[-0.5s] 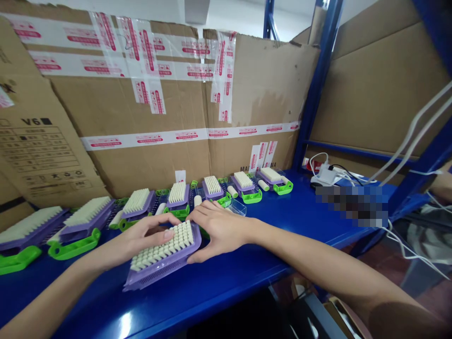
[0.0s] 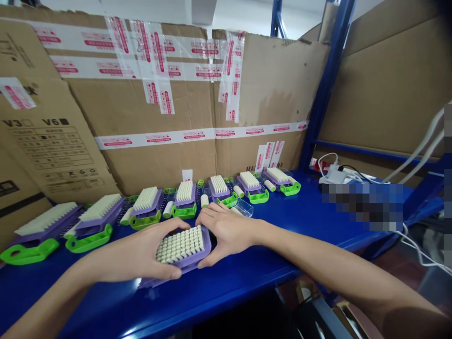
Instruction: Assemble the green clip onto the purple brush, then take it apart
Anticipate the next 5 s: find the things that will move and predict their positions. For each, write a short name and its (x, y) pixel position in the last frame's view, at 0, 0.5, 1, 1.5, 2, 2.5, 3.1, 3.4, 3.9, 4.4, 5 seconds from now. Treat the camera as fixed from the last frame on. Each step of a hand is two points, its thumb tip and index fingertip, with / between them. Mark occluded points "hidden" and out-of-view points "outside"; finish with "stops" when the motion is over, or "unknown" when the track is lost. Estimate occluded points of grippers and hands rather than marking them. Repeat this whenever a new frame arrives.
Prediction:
purple brush with white bristles: (180, 252) (181, 257) (170, 252) (173, 252) (183, 252) (184, 252) (187, 258) (186, 263) (183, 254) stops
green plastic clip: (214, 230) (216, 231) (224, 230) (224, 230) (225, 230) (224, 230) (223, 231) (221, 236) (217, 238) stops
left hand: (176, 270)/(190, 229) (179, 271)/(194, 231) (180, 250)/(188, 216) (180, 250)/(190, 214) (181, 243)/(198, 239) (187, 233)/(184, 220) (192, 234)/(190, 228) (193, 238)/(196, 231) (191, 228)/(194, 220) (193, 231)/(194, 217) (188, 216)/(191, 218)
right hand: (201, 270)/(198, 231) (208, 273)/(200, 232) (214, 225)/(211, 224) (216, 216)/(209, 218) (212, 220)/(210, 218) (211, 220)/(212, 216) (217, 220)/(217, 222) (213, 226)/(214, 228) (211, 226)/(211, 228) (208, 233)/(210, 224) (231, 238)/(215, 206)

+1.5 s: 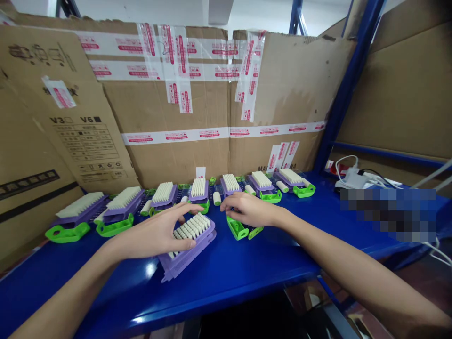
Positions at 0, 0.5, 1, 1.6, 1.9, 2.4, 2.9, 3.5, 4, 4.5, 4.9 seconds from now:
purple brush with white bristles: (189, 244) (199, 244) (199, 245) (202, 250) (201, 255) (199, 246) (199, 246) (198, 247) (199, 247) (199, 251) (199, 251)
green plastic clip: (237, 227) (237, 227) (236, 227) (235, 228) (233, 233) (229, 235) stops
small flat green strip with holes: (256, 232) (256, 232) (256, 232) (256, 232) (256, 232) (256, 232) (256, 232) (256, 232) (254, 241) (247, 258) (247, 258)
thin metal spring: hidden hidden hidden hidden hidden hidden hidden (236, 217) (245, 229) (242, 239) (238, 234)
left hand: (195, 242)/(204, 210) (197, 235)/(212, 233) (202, 226)/(198, 214) (207, 228)/(204, 223) (208, 232)/(210, 225) (206, 222)/(208, 215) (208, 225)/(208, 212) (203, 211)/(205, 213) (203, 212)/(205, 214) (203, 214)/(204, 216) (201, 209)/(201, 215)
right hand: (229, 213)/(222, 214) (225, 216)/(222, 215) (224, 216)/(224, 213) (229, 216)/(229, 218) (226, 222)/(226, 225) (223, 222)/(223, 224) (221, 228)/(223, 220) (244, 235)/(227, 204) (249, 236)/(238, 225) (247, 248)/(239, 234) (242, 223)/(239, 211)

